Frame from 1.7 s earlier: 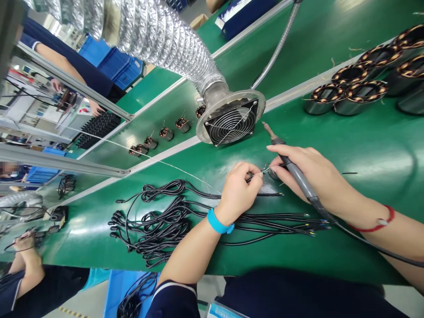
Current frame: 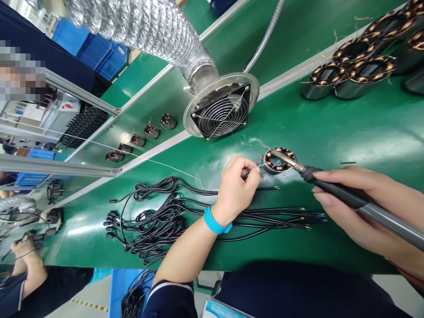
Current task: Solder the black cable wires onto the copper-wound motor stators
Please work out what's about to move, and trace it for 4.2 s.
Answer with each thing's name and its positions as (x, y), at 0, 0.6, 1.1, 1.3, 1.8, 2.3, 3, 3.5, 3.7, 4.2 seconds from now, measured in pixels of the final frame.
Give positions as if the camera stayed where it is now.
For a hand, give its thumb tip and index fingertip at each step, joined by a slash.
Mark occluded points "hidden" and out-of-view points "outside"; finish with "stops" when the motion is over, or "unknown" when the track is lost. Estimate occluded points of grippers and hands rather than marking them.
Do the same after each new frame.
soldering iron: (351, 197) (308, 175) (303, 172) (302, 172) (300, 169) (375, 224) (367, 224) (351, 195) (338, 175) (374, 184)
thin silver solder wire: (156, 162) (154, 157) (161, 148) (158, 160) (157, 160) (162, 166) (167, 168) (164, 167) stops
left hand: (256, 168)/(255, 173) (261, 168)/(258, 172) (268, 175)/(269, 176) (258, 171)/(262, 178) (258, 171)/(258, 174) (263, 176)/(262, 180) stops
right hand: (313, 188)/(310, 181) (280, 168)/(270, 152) (272, 168)/(267, 147) (278, 171)/(266, 153) (277, 165)/(268, 145) (332, 204)/(328, 204) (323, 204)/(318, 208) (313, 184)/(292, 164) (297, 161)/(278, 146) (326, 177)/(310, 173)

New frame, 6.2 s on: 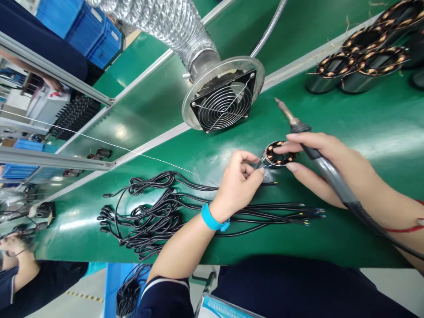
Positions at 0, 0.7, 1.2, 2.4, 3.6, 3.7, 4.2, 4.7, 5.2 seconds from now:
soldering iron: (319, 160) (303, 166) (302, 161) (324, 160) (399, 146) (382, 149) outside hidden outside
copper-wound motor stator: (280, 155) (282, 166) (281, 167) (288, 171) (215, 139) stops
thin silver solder wire: (152, 158) (151, 163) (152, 160) (154, 156) (127, 144) (135, 151) (145, 145) (150, 137) (149, 135)
short black sleeve tube: (354, 158) (354, 158) (354, 158) (354, 158) (354, 158) (355, 150) (398, 108) outside hidden
left hand: (263, 168)/(256, 162) (280, 161)/(262, 169) (263, 163)/(258, 168) (277, 173)/(260, 178) (185, 138)/(192, 140) (201, 140)/(208, 145) (250, 159)/(254, 167) (255, 162)/(258, 170) (257, 164)/(259, 172)
right hand: (288, 162)/(280, 137) (277, 172)/(267, 152) (274, 159)/(267, 141) (292, 160)/(290, 134) (369, 156)/(351, 149) (362, 162)/(343, 154) (406, 128)/(387, 113) unknown

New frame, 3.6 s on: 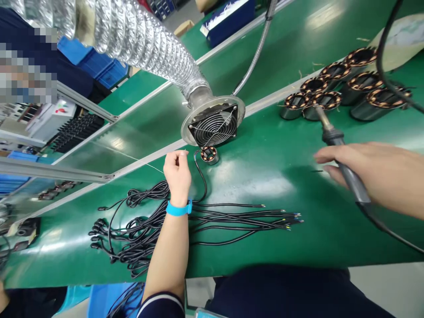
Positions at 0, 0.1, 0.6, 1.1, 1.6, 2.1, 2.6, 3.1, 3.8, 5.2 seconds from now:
soldering iron: (343, 162) (336, 163) (367, 140) outside outside (369, 75) outside outside (298, 159) (288, 166)
copper-wound motor stator: (322, 105) (322, 105) (322, 105) (322, 105) (322, 105) (322, 105) (322, 105) (322, 113) (258, 170) (256, 170)
thin silver solder wire: (129, 157) (136, 163) (147, 157) (152, 150) (152, 148) (153, 148) (138, 158) stops
short black sleeve tube: (317, 170) (317, 164) (337, 134) outside hidden hidden hidden hidden (273, 162) hidden
left hand: (183, 152)/(189, 155) (197, 155)/(203, 159) (238, 171)/(242, 178) (243, 174)/(246, 181) (245, 176)/(247, 182) (248, 180)/(250, 184) (253, 161)/(256, 158) (329, 120)/(318, 122) (253, 185)/(254, 185) (246, 189)/(253, 183)
right hand: (323, 169)/(315, 163) (323, 174)/(311, 167) (345, 149)/(331, 138) outside (385, 73)/(409, 40) (348, 74)/(353, 64) (406, 71)/outside (412, 69)/(418, 45) (277, 162)/(277, 149) (269, 168)/(263, 153)

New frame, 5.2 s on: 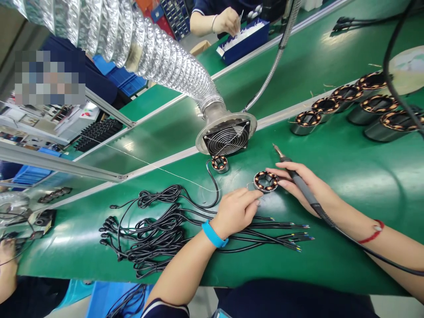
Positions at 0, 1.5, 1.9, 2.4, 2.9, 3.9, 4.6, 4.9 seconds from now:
soldering iron: (298, 181) (289, 185) (291, 187) (294, 178) (297, 181) (305, 191) (295, 191) (320, 193)
copper-wound motor stator: (266, 182) (279, 188) (278, 188) (278, 178) (273, 175) stops
bundled black cable: (194, 212) (194, 212) (194, 212) (194, 212) (194, 213) (194, 197) (197, 197) (196, 205)
left hand: (256, 200)/(262, 195) (268, 184)/(261, 194) (273, 197)/(266, 204) (230, 182)/(232, 184) (254, 214)/(252, 213) (255, 198)/(259, 202) (267, 196)/(263, 205) (252, 179)/(252, 184)
right hand: (279, 181)/(274, 166) (274, 194)/(269, 179) (273, 192)/(271, 176) (275, 185)/(271, 164) unknown

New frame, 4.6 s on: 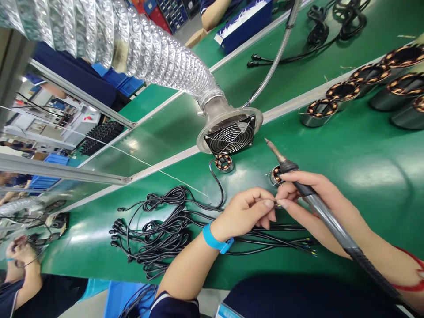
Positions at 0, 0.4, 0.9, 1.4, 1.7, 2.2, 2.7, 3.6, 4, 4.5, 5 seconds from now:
soldering iron: (310, 196) (341, 198) (345, 212) (343, 215) (341, 215) (343, 214) (341, 216) (337, 221) (338, 214) (331, 188) (304, 183)
thin silver solder wire: (156, 168) (163, 173) (170, 176) (171, 178) (172, 178) (173, 177) (170, 176) (170, 176) (172, 175) (169, 175) (168, 172)
left hand: (277, 200)/(273, 208) (259, 179)/(259, 185) stops
right hand: (279, 196)/(278, 178) (318, 195)/(310, 180) (312, 202)/(315, 198) (308, 207)/(313, 204) (307, 207)/(311, 204) (312, 208)/(315, 200) unknown

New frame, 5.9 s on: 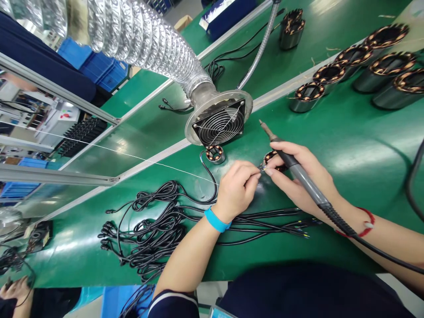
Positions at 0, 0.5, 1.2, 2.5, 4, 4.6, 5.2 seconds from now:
soldering iron: (296, 170) (284, 161) (333, 200) (336, 196) (296, 177) (295, 172) (338, 189)
thin silver solder wire: (152, 164) (157, 169) (160, 172) (165, 172) (164, 158) (160, 172) (162, 175)
left hand: (259, 172)/(262, 177) (248, 171)/(251, 173) (250, 171)/(252, 174) (251, 171)/(252, 174) (262, 171)/(264, 176) (251, 172)/(256, 175) (255, 175)/(259, 178)
right hand: (268, 167)/(266, 146) (267, 160)/(259, 144) (301, 190)/(297, 187) (303, 187)/(297, 183) (269, 170)/(265, 153) (274, 167)/(263, 154) (303, 180)/(293, 165)

